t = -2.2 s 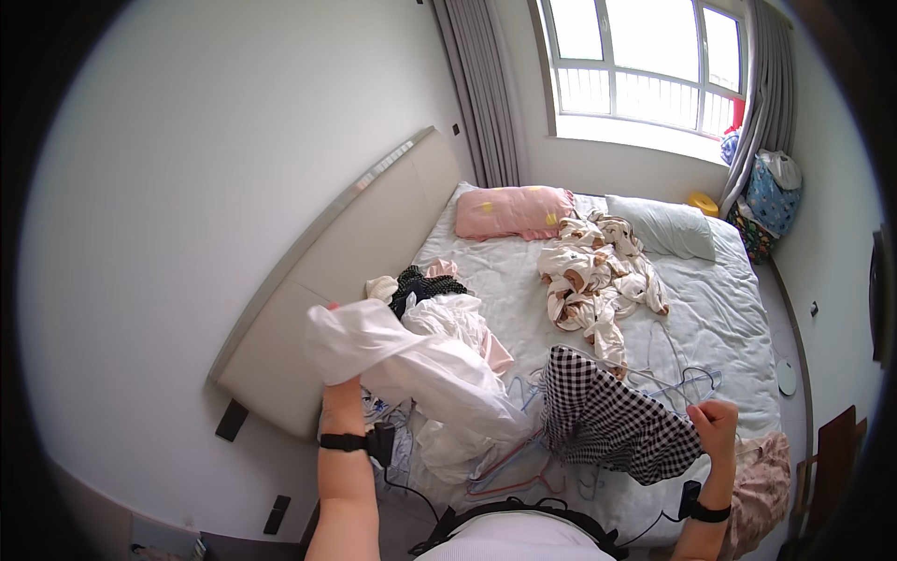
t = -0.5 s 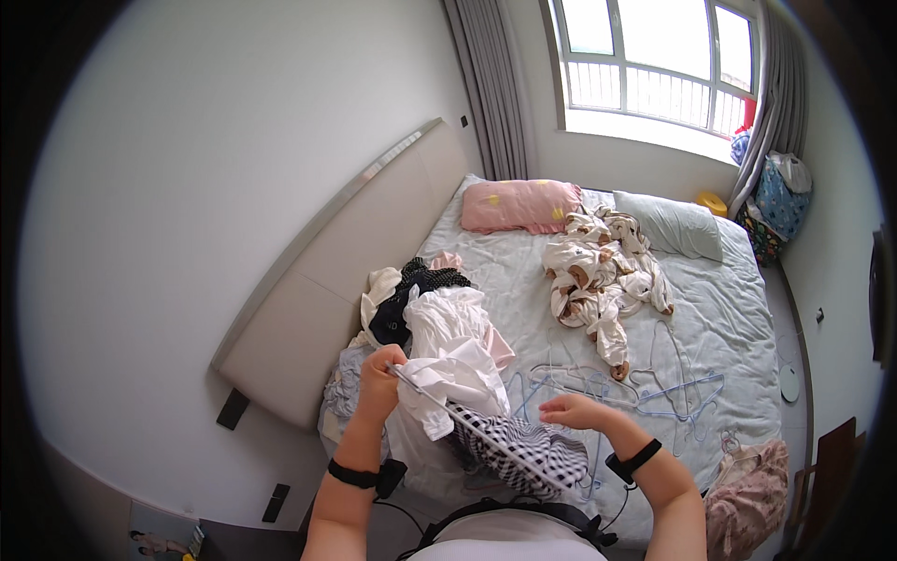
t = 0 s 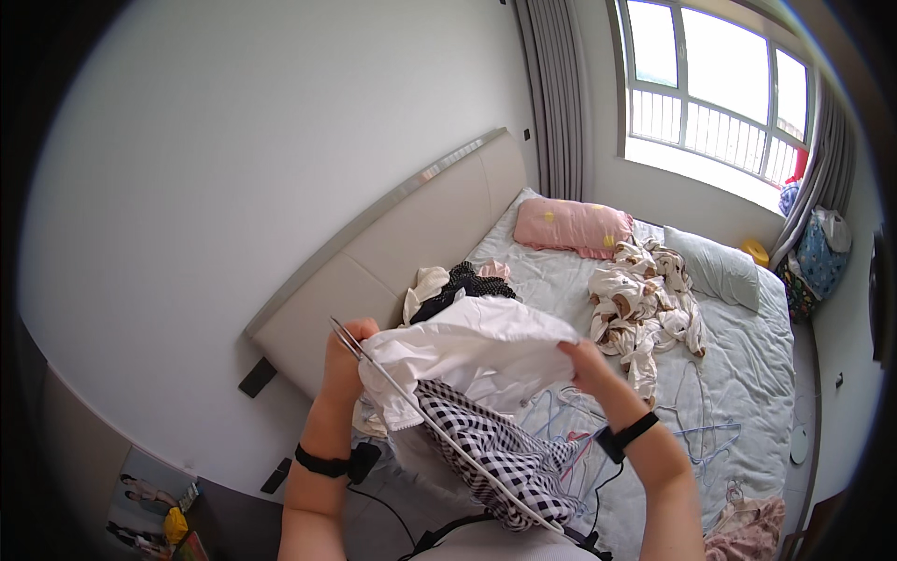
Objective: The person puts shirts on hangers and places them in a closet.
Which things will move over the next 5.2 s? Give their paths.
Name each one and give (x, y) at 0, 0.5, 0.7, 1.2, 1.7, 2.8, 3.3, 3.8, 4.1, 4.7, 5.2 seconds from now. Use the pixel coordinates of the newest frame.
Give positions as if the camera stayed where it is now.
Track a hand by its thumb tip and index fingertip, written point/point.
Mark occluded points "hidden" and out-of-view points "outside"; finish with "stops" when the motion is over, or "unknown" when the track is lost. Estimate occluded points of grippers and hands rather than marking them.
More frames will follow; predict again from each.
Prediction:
sheer white shirt: (474, 351) (488, 337) (504, 332) (592, 299) (584, 329) (610, 360) (604, 382) (641, 414) (695, 406) (731, 517) (758, 472)
black and white checkered garment: (498, 460) (521, 423) (499, 415) (534, 388) (564, 384) (581, 403) (585, 434) (609, 446) (658, 428) (716, 489) (725, 498)
gray wire hanger: (442, 428) (485, 328) (493, 332) (521, 269) (558, 275) (663, 275) (689, 343) (706, 357) (789, 365) (783, 471) (798, 486)
left hand: (391, 348)/(377, 352) (403, 304)/(397, 305) (434, 319)/(428, 309) (464, 276)/(452, 268) (516, 295)/(514, 285) (547, 306)/(535, 272) (496, 284)/(486, 304) (570, 356)/(584, 332) (626, 348)/(620, 318) (777, 417)/(778, 425) (711, 467)/(721, 448)
right hand: (558, 342)/(554, 338) (595, 336)/(588, 332) (627, 289)/(620, 274) (675, 264)/(678, 256) (625, 356)/(633, 350) (699, 317)/(708, 326) (727, 362)/(733, 372) (739, 395)/(746, 406) (793, 418)/(793, 424) (764, 523)/(762, 526) (783, 535)/(791, 528)

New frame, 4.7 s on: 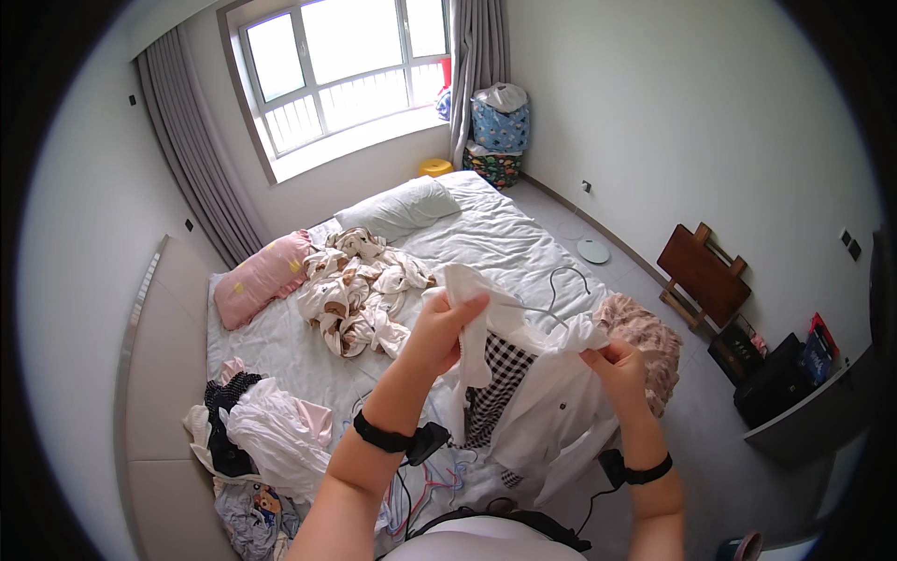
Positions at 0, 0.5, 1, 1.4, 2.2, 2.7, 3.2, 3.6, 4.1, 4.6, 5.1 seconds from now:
sheer white shirt: (540, 386) (533, 331) (599, 371) (695, 441) (717, 406) (654, 353) (639, 347) (712, 366) (729, 345) (630, 354) (602, 347)
black and white checkered garment: (496, 386) (528, 373) (568, 412) (658, 472) (713, 429) (669, 381) (655, 373) (711, 400) (742, 375) (653, 353) (632, 345)
gray wire hanger: (547, 314) (577, 305) (701, 337) (766, 420) (748, 380) (650, 295) (640, 283) (729, 321) (703, 300) (568, 341) (564, 336)
blue hanger: hidden hidden hidden (518, 496) (518, 496) (518, 496) (546, 471) (594, 492) (660, 515) (687, 465) (570, 422)
left hand: (482, 295)/(493, 297) (493, 363)/(482, 346) (504, 410)/(504, 405) (590, 411)/(587, 384) (701, 388)/(694, 385) (607, 359)/(604, 357) (593, 368)/(592, 368) (675, 380)/(676, 382) (686, 346)/(688, 349) (588, 367)/(582, 367) (570, 366)/(556, 339)
right hand: (585, 352)/(588, 353) (620, 337)/(622, 326) (708, 397)/(706, 393) (775, 456)/(779, 449) (762, 398)/(770, 391) (588, 487)/(593, 491) (593, 479)/(587, 483) (705, 516)/(696, 523) (743, 468)/(732, 475) (742, 423)/(733, 432) (652, 363)/(652, 376)

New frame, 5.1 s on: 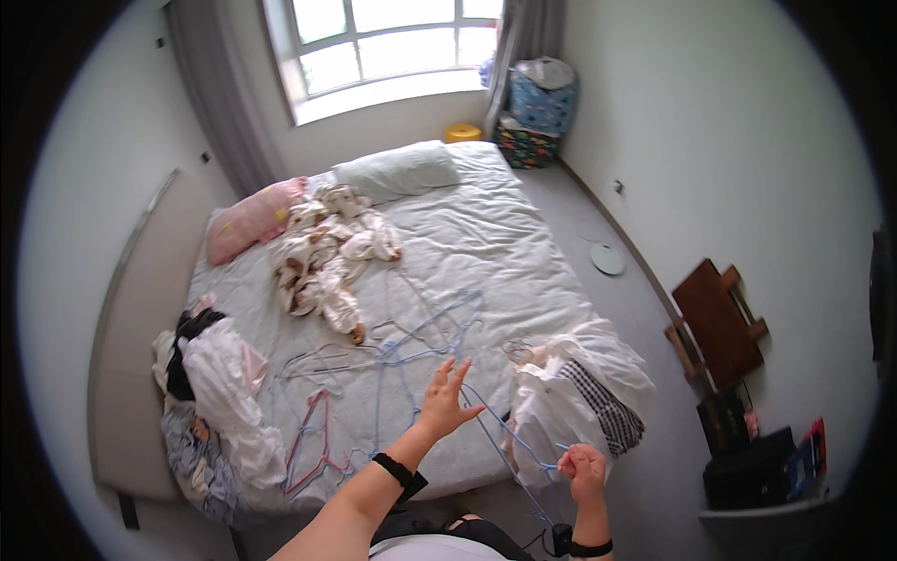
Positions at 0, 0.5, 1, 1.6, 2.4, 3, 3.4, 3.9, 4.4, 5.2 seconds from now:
blue hanger: (513, 449) (404, 429) (329, 409) (302, 347) (272, 340) (263, 342) (292, 392) (311, 428) (299, 429) (299, 429)
crumpled white garment: (231, 393) (231, 393) (231, 393) (236, 372) (262, 387) (224, 383) stops
pale pink garment: (254, 367) (254, 367) (254, 367) (254, 367) (254, 367) (254, 367) (254, 367) (254, 367) (270, 361) (222, 350)
gray wire hanger: (336, 362) (336, 362) (336, 362) (336, 362) (336, 362) (336, 362) (336, 362) (336, 362) (335, 359) (262, 320)
left hand: (486, 406)/(479, 369) (297, 430)/(305, 432) (242, 410)/(246, 406) (267, 384)/(265, 378) (291, 447)/(297, 446) (174, 413)/(173, 413) (229, 415)/(219, 405) (281, 391)/(281, 387) (269, 380)/(271, 385) (290, 412)/(291, 411)
right hand: (577, 449)/(569, 464) (389, 412)/(387, 396) (335, 406)/(341, 416) (290, 346)/(300, 356) (281, 329)/(286, 338) (294, 336)/(298, 347) (354, 403)/(354, 414) (372, 423)/(379, 425) (356, 399)/(366, 377) (309, 380)/(308, 383)

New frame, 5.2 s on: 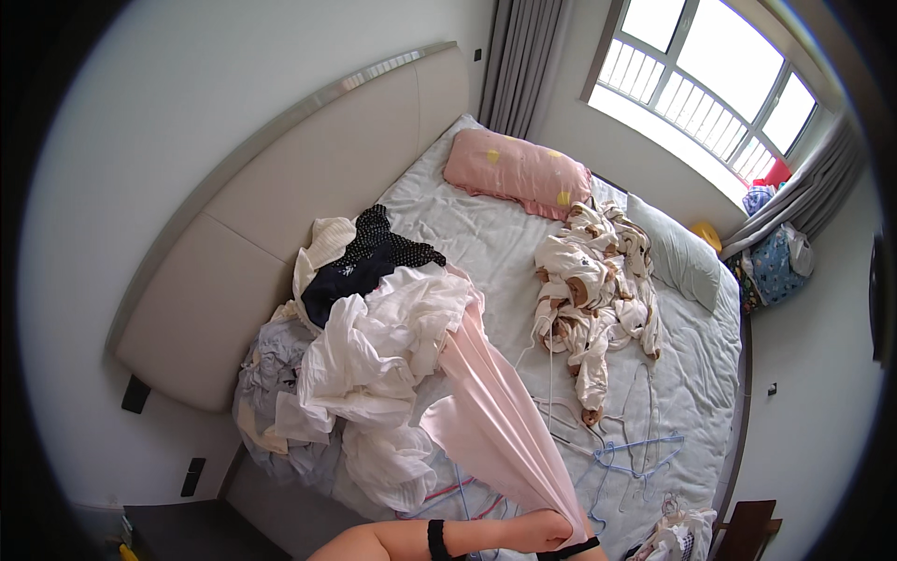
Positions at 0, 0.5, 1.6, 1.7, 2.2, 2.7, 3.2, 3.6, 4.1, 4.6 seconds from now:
pale pink garment: (498, 418) (519, 433) (541, 421) (514, 474) (518, 559) (538, 557) (511, 466) (556, 499) (502, 520) (545, 548)
gray wire hanger: (547, 379) (600, 455) (659, 495) (638, 477) (561, 427) (571, 412) (583, 491) (616, 396) (661, 436) (648, 423)
left hand: (559, 541)/(560, 540) (521, 548)/(529, 546) (496, 432)/(518, 418) (498, 450)/(519, 434) (521, 532)/(538, 514) (540, 523)/(557, 505) (517, 483)/(539, 459) (545, 520)/(558, 501) (507, 517)/(528, 493) (563, 549)/(576, 531)
right hand: (554, 476)/(545, 474) (567, 524)/(576, 515) (636, 557)/(647, 545) (608, 532)/(603, 526) (547, 510)/(535, 502) (580, 507)/(616, 462) (595, 498)/(591, 497) (594, 479)/(596, 465) (626, 465)/(630, 474) (597, 513)/(595, 476)

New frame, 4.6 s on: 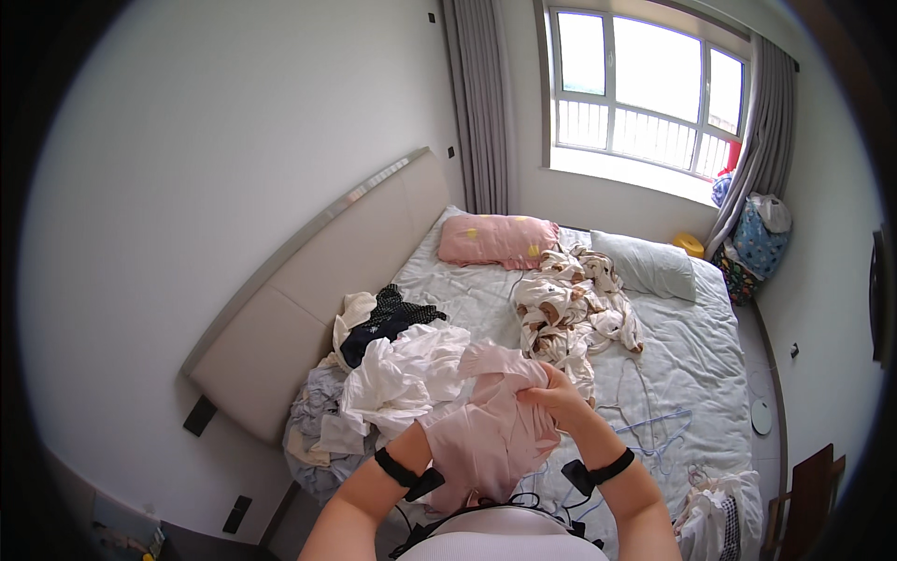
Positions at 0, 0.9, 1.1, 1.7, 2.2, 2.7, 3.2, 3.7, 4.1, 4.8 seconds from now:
pale pink garment: (491, 421) (471, 410) (465, 394) (465, 412) (485, 414) (480, 442) (490, 429) (482, 445) (436, 390) (455, 372)
gray wire hanger: (535, 323) (519, 311) (503, 314) (455, 323) (518, 296) (533, 324) (535, 320) (478, 361) (491, 383) (424, 333)
left hand: (505, 421)/(515, 411) (464, 402)/(477, 392) (452, 384)/(466, 375) (420, 372)/(436, 365) (449, 410)/(463, 402) (441, 410)/(455, 400) (456, 408)/(456, 377) (465, 421)/(469, 404) (368, 362)/(397, 343) (473, 379)/(484, 371)
right hand: (523, 392)/(517, 369) (532, 383)/(549, 383) (516, 398)/(541, 391) (513, 404)/(502, 389) (528, 356)/(523, 352) (535, 375)/(533, 373) (525, 385)/(529, 382) (514, 410)/(515, 362) (530, 404)/(521, 391) (497, 423)/(494, 418)

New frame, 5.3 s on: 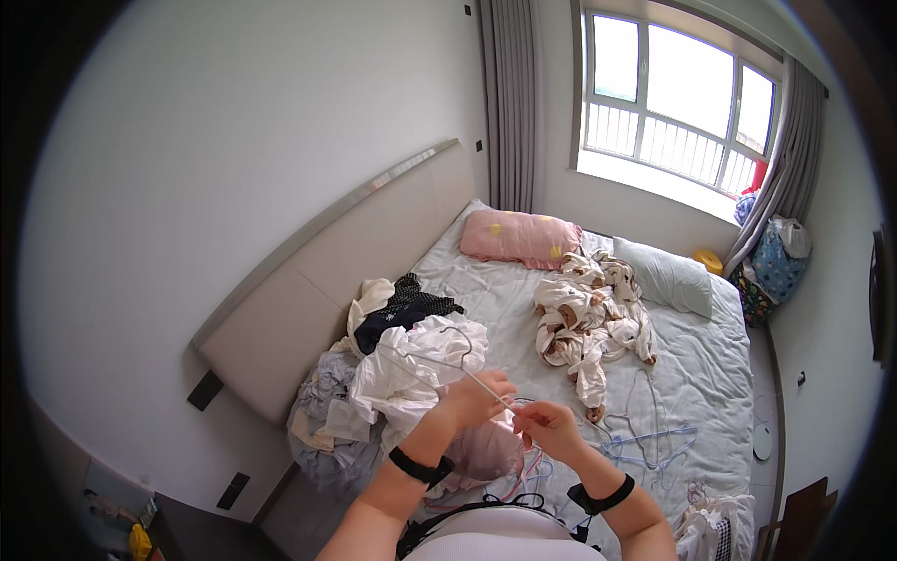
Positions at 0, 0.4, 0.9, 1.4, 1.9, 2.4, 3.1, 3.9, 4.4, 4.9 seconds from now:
pale pink garment: (484, 449) (496, 435) (510, 428) (515, 436) (502, 428) (497, 429) (516, 424) (508, 410) (502, 421) (501, 428)
gray wire hanger: (460, 372) (477, 347) (498, 359) (515, 362) (517, 365) (520, 367) (552, 365) (514, 348) (513, 341) (522, 345)
left hand: (506, 400)/(508, 391) (474, 406)/(468, 375) (493, 402)/(499, 393) (485, 412)/(486, 410) (460, 376)/(456, 379) (442, 357)/(430, 371) (465, 368)/(450, 384) (413, 375)/(405, 397) (411, 379)/(408, 398) (424, 386)/(419, 405)
right hand: (520, 422)/(514, 415) (550, 401)/(546, 393) (588, 403)/(585, 393) (600, 405)/(597, 398) (602, 403)/(598, 396) (596, 403)/(594, 394) (616, 384)/(628, 372) (565, 386)/(552, 385) (572, 385)/(561, 382) (561, 360)/(560, 375)

